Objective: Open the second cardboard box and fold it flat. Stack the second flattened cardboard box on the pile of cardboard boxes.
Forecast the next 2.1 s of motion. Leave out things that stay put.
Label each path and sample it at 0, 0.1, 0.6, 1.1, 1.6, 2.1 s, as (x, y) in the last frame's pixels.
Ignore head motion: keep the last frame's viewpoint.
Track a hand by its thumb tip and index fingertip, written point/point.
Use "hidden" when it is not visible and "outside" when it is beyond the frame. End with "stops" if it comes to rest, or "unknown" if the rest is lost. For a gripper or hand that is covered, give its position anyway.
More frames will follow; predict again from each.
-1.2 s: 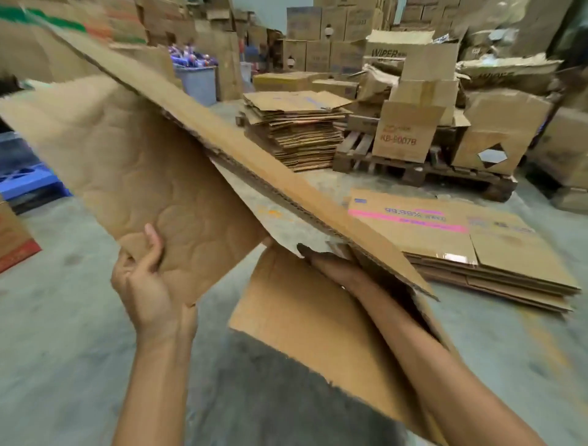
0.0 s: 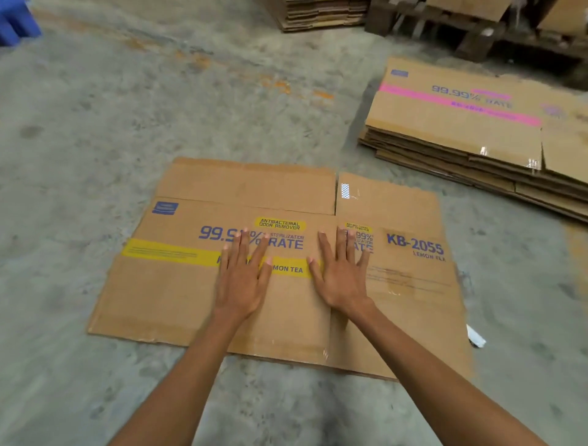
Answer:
brown cardboard box with yellow stripe: (289, 267) (287, 269) (285, 270) (294, 282) (282, 203) outside
left hand: (268, 262)/(263, 236) (268, 269)/(263, 243) (269, 294)/(260, 248) (202, 356)/(227, 285) (169, 212)/(208, 190) unknown
right hand: (312, 259)/(323, 234) (310, 267)/(321, 241) (297, 286)/(315, 246) (322, 380)/(303, 293) (343, 233)/(327, 217) unknown

